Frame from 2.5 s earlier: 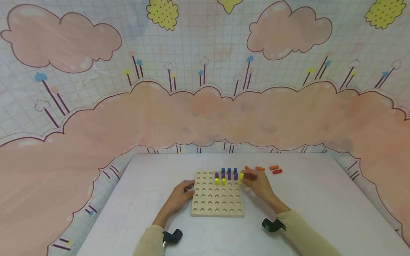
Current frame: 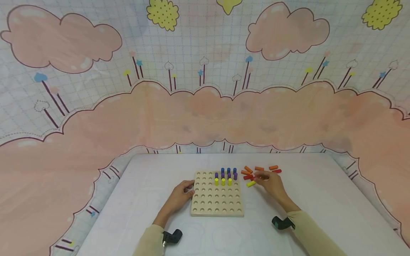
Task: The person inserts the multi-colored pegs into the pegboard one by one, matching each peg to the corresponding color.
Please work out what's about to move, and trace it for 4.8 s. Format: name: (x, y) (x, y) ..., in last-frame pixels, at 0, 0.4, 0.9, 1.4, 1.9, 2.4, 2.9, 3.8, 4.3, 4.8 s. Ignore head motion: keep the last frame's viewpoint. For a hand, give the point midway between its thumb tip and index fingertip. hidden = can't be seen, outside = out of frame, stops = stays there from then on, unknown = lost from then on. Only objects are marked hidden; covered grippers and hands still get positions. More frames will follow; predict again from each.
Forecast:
yellow peg: (250, 183) (250, 184) (251, 183) (253, 182) (253, 180) (245, 179) (239, 180) stops
right hand: (250, 177) (250, 180) (249, 183) (250, 181) (250, 177) (242, 176) (235, 178) (232, 177) (232, 178) (236, 175)

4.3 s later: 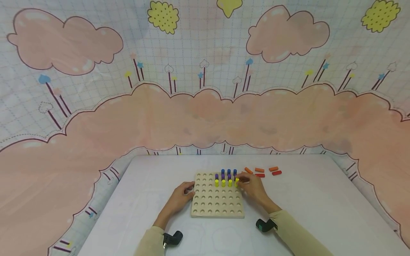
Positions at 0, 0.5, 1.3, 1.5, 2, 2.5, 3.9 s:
red peg: (277, 173) (277, 173) (277, 173) (277, 173) (277, 173) (277, 173) (252, 176)
right hand: (232, 181) (236, 178) (266, 170) (270, 171) (275, 171) (275, 174) (247, 175)

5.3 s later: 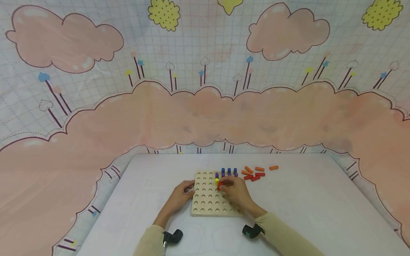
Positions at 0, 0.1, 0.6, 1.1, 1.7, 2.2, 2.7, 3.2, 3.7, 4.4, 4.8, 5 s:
red peg: (260, 174) (260, 174) (260, 174) (260, 174) (260, 174) (260, 174) (260, 174) (260, 173) (262, 170) (253, 171) (246, 174) (242, 175)
right hand: (215, 185) (214, 185) (214, 184) (223, 178) (244, 170) (256, 167) (260, 171) (259, 174) (262, 171) (252, 168) (245, 171) (240, 173)

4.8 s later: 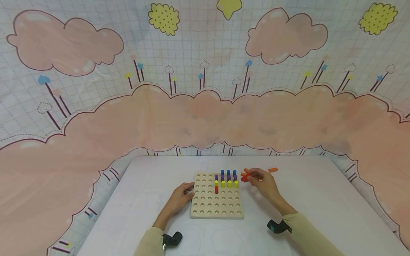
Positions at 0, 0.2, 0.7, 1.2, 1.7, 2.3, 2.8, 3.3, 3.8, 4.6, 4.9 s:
red peg: (245, 177) (241, 178) (232, 185) (226, 188) (223, 189) stops
right hand: (244, 174) (239, 176) (228, 181) (223, 186) (220, 189) (227, 180) (244, 171) (253, 172) (255, 179) stops

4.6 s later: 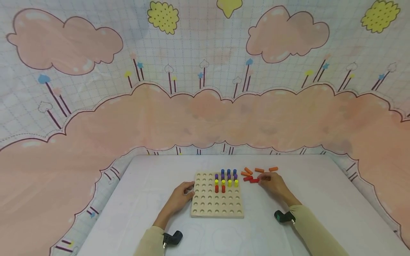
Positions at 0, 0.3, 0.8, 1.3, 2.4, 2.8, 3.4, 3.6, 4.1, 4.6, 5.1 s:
red peg: (254, 181) (256, 181) (255, 181) (248, 180) (233, 187) (231, 188) stops
right hand: (254, 181) (255, 181) (252, 177) (246, 176) (229, 185) (227, 186) (227, 187) (227, 186) (238, 175) (248, 173) (248, 176)

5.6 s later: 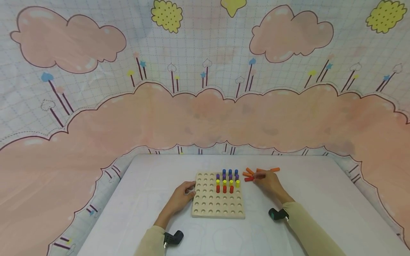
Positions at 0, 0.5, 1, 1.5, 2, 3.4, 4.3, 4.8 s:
red peg: (249, 179) (253, 182) (253, 182) (249, 181) (244, 184) (239, 188) stops
right hand: (249, 179) (252, 181) (252, 178) (247, 179) (241, 183) (239, 181) (270, 165) (274, 167)

